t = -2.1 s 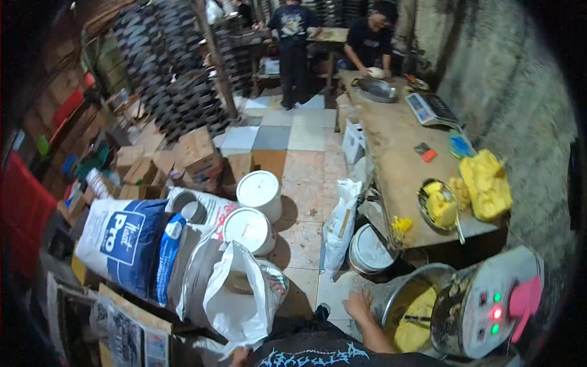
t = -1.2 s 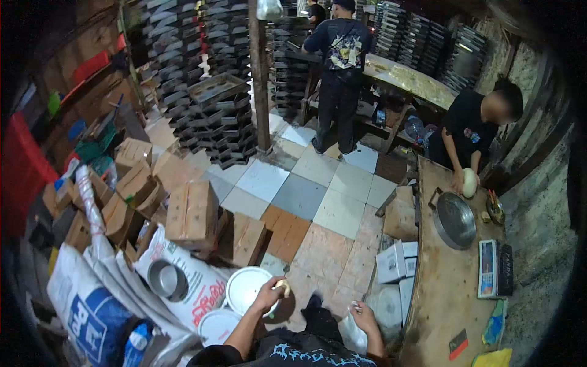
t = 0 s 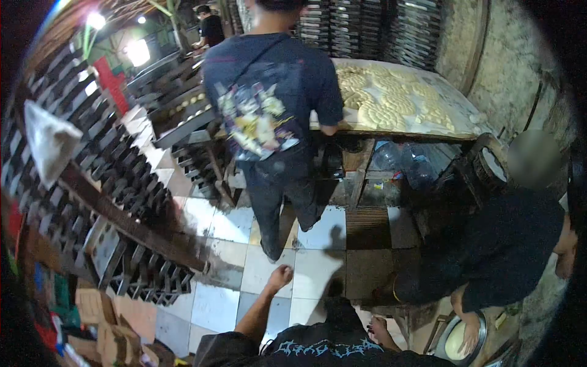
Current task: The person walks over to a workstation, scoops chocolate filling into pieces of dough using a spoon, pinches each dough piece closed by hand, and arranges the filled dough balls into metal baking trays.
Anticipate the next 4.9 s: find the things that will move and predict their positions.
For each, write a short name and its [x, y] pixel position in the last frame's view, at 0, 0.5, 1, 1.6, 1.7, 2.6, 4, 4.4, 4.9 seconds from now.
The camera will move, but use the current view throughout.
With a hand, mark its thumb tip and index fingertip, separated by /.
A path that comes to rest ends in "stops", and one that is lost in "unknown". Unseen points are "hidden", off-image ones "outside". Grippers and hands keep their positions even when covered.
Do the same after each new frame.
small dough scrap: hidden [320, 92] [321, 114] hidden hidden hidden hidden hidden hidden
left hand: [292, 268]/[292, 268] [355, 75]/[353, 66] [301, 270]/[303, 272] [330, 366]/[334, 362] outside outside [68, 317]/[70, 317] [39, 289]/[40, 291] [58, 249]/[60, 250]
right hand: [369, 314]/[364, 316] [396, 236]/[393, 242] [379, 219]/[378, 227] [198, 296]/[194, 345] [173, 324]/outside unknown

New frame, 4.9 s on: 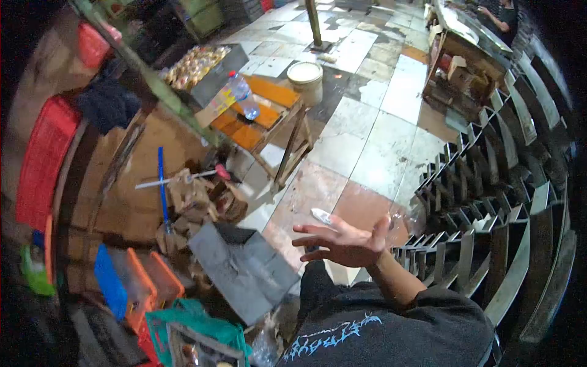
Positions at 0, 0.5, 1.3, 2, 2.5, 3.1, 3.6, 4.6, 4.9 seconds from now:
left hand: [263, 299]/[267, 299] [277, 208]/[280, 211] [342, 100]/[343, 103] [367, 30]/[367, 32] [373, 28]/[374, 29] [406, 7]/[406, 9] [419, 18]/[417, 20] [434, 5]/[434, 8] [435, 3]/[435, 6]
right hand: [391, 209]/[310, 209] [365, 127]/[361, 132] outside outside [418, 13]/[419, 15] [433, 45]/[432, 48] [440, 28]/[442, 31] [483, 29]/[483, 31] [484, 25]/[484, 27]

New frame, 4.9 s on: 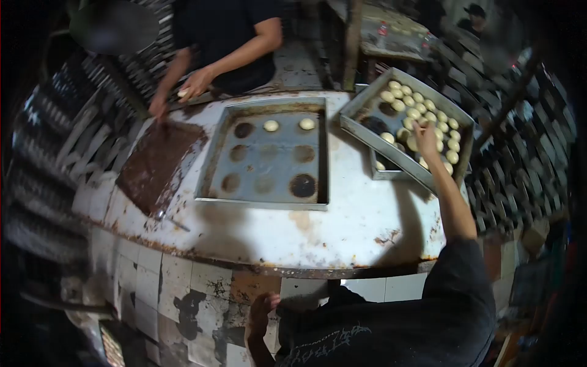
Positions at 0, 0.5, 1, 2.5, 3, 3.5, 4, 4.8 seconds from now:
metal spoon: [173, 221] [173, 221] [173, 221] [155, 210] [174, 216] stops
pale dough ball: [422, 123] [217, 329] [182, 285] [122, 215] [153, 268] [171, 305] [215, 292] hidden
left hand: [265, 295]/[271, 291] [201, 341]/[201, 331] [155, 287]/[159, 276] [96, 209]/[106, 197] [135, 266]/[132, 249] [143, 308]/[148, 303] [187, 292]/[183, 284] [254, 237]/[258, 232]
right hand: [412, 121]/[421, 126] [199, 358]/[188, 345] [152, 239]/[154, 229] [142, 207]/[135, 202] [125, 259]/[125, 256] [151, 321]/[143, 316] [200, 307]/[191, 300] [323, 216]/[328, 219]

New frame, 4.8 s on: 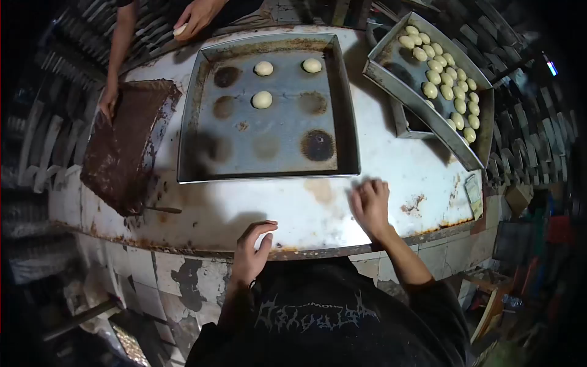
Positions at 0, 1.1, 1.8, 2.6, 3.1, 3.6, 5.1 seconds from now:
metal spoon: [156, 209] [156, 209] [144, 203] [146, 150] [117, 222] [144, 200] [155, 204]
pale dough ball: hidden hidden [197, 298] [128, 254] [116, 231] [139, 263] hidden
left hand: [273, 229]/[278, 222] [308, 244]/[309, 224] [173, 324]/[168, 307] [107, 260]/[116, 243] [82, 232]/[95, 209] [106, 275]/[107, 251] [191, 227]/[186, 215]
right hand: [353, 189]/[357, 191] [422, 80]/[427, 77] [139, 223]/[136, 215] [124, 188]/[126, 187] [95, 213]/[83, 210] [129, 225]/[118, 219] [295, 243]/[294, 235]

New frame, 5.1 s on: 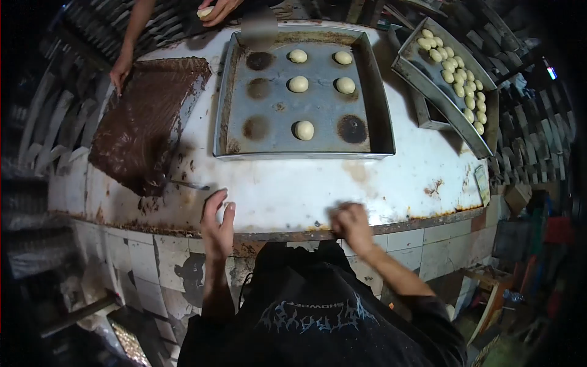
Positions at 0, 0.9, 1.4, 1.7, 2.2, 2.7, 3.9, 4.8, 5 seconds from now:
metal spoon: [182, 183] [182, 183] [182, 183] [182, 183] [182, 183] [166, 175] [175, 176] [181, 182] [181, 182]
pale dough ball: hidden hidden [444, 82] [303, 231] [221, 270] [196, 244] [130, 220] [234, 270] [272, 249]
left hand: [230, 203]/[224, 190] [328, 194]/[332, 180] [374, 216]/[372, 194] [326, 287]/[324, 265] [192, 307]/[197, 292] [159, 260]/[159, 241] [96, 226]/[98, 206] [187, 284]/[190, 270] [246, 269]/[243, 253]
right hand: [334, 220]/[335, 212] [387, 97]/[386, 93] [446, 80]/[443, 74] [288, 280]/[289, 263] [205, 309]/[197, 306] [159, 186]/[156, 173] [165, 189]/[156, 177] [214, 292]/[208, 286] [263, 274]/[257, 272]

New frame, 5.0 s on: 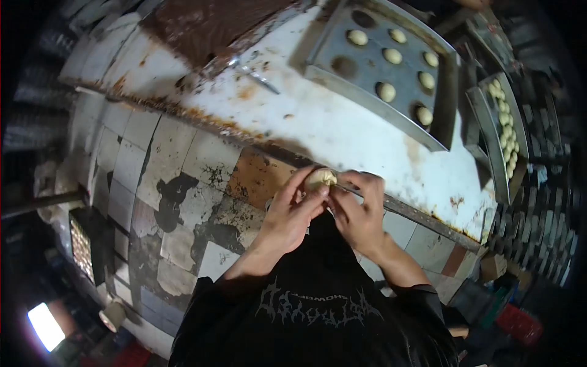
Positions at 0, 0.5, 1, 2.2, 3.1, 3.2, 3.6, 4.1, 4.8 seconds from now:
metal spoon: [249, 72] [249, 72] [249, 72] [249, 72] [236, 70] [198, 103] [211, 69] [232, 65] [251, 66]
pale dough ball: [320, 181] hidden hidden [343, 66] stops
pale dough ball: hidden hidden hidden [505, 121] [196, 174] [210, 141] [195, 84] [131, 49] [234, 190]
left hand: [315, 180]/[315, 162] [371, 158]/[372, 133] [342, 121]/[344, 108] [445, 168]/[442, 156] [200, 174]/[188, 162] [218, 142]/[212, 133] [190, 84]/[199, 80] [114, 63]/[128, 48] [229, 195]/[229, 152]
right hand: [331, 193]/[334, 185] [381, 139]/[381, 132] [367, 158]/[369, 148] [506, 122]/[507, 124] [225, 81]/[227, 76] [194, 100]/[189, 90] [213, 51]/[205, 45] [233, 68]/[230, 56] [227, 157]/[239, 157]

